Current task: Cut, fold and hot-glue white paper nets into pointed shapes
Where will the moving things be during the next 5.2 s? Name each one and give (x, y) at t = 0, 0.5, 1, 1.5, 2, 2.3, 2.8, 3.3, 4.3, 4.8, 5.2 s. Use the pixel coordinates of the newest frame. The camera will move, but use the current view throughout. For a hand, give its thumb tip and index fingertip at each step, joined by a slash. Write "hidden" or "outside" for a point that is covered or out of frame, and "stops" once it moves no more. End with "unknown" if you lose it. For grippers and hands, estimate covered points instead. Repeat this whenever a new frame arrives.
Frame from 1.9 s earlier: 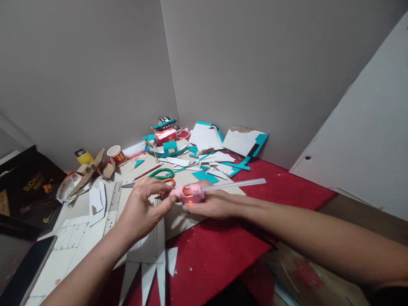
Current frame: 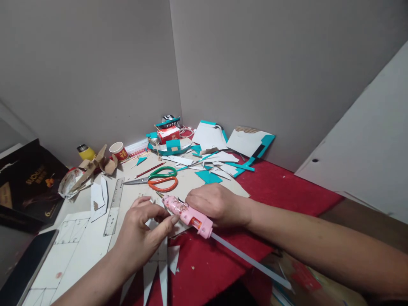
pink hot glue gun: (189, 218) (187, 217) (190, 228) (191, 230) (197, 236) (193, 231) (191, 232) (197, 230) (178, 178) (170, 154) (166, 181)
left hand: (174, 216)/(169, 227) (173, 211)/(172, 223) (176, 206)/(179, 213) (172, 204)/(172, 213) (175, 211)/(174, 219) (175, 212)/(174, 216) (173, 208)/(172, 217) (184, 220)/(192, 228) (160, 224)/(169, 220) (129, 178)/(127, 184) (139, 183)/(142, 173)
right hand: (190, 213)/(190, 210) (188, 211)/(190, 208) (187, 213)/(192, 212) (188, 212)/(192, 213) (189, 211)/(194, 214) (190, 211)/(193, 212) (190, 212)/(193, 214) (190, 204)/(192, 208) unknown

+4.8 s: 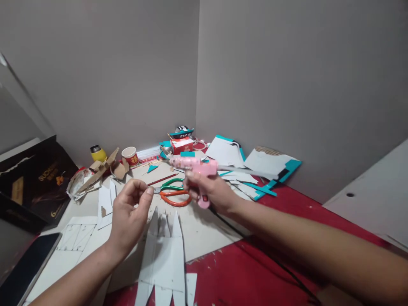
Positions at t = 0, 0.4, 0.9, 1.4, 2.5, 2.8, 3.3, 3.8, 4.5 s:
pink hot glue gun: (196, 167) (186, 195) (189, 213) (188, 221) (187, 220) (189, 224) (189, 231) (186, 201) (189, 218)
left hand: (151, 188)/(148, 195) (158, 193)/(162, 183) (174, 212)/(177, 208) (164, 214)/(174, 216) (164, 213)/(178, 211) (170, 217)/(178, 214) (171, 218)/(177, 217) (163, 205)/(167, 207) (172, 207)/(175, 224)
right hand: (186, 173)/(187, 188) (176, 204)/(183, 218) (179, 222)/(184, 224) (182, 230)/(189, 229) (186, 218)/(191, 223) (184, 222)/(192, 224) (187, 218)/(190, 222) (187, 204)/(193, 206) (185, 218)/(189, 222)

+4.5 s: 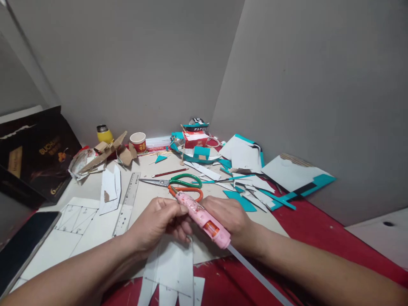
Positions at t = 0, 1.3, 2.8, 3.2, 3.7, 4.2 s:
pink hot glue gun: (205, 220) (198, 216) (208, 193) (212, 187) (203, 196) hidden
white paper net with pointed flaps: (170, 265) (170, 265) (170, 265) (171, 259) (189, 249) (188, 247)
left hand: (189, 207)/(191, 227) (184, 207)/(183, 223) (176, 196)/(171, 216) (169, 205)/(157, 210) (179, 201)/(177, 217) (181, 196)/(191, 194)
right hand: (202, 220)/(204, 225) (195, 219)/(198, 224) (196, 201)/(186, 198) (197, 197)/(192, 195) (193, 207)/(183, 183) unknown

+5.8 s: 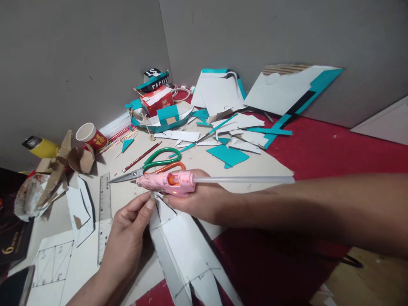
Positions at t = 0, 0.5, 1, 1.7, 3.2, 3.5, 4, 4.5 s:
white paper net with pointed flaps: (182, 250) (184, 251) (186, 252) (186, 252) (183, 261) (179, 262) (176, 264) (176, 266)
left hand: (156, 201)/(156, 186) (159, 202)/(159, 186) (160, 202)/(161, 187) (160, 203)/(164, 187) (160, 209)/(157, 190) (162, 210)/(169, 199) (161, 209)/(172, 213) (158, 209)/(171, 209)

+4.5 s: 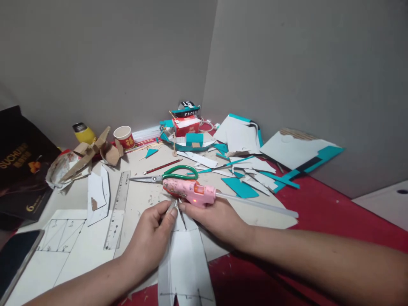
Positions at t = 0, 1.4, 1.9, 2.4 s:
pink hot glue gun: (192, 191) hidden (186, 204) (191, 203)
white paper net with pointed flaps: (185, 263) (187, 294) (183, 289) (187, 296)
left hand: (179, 210)/(188, 213) (177, 225)/(185, 235) (180, 224)/(187, 234) (188, 228)/(194, 236)

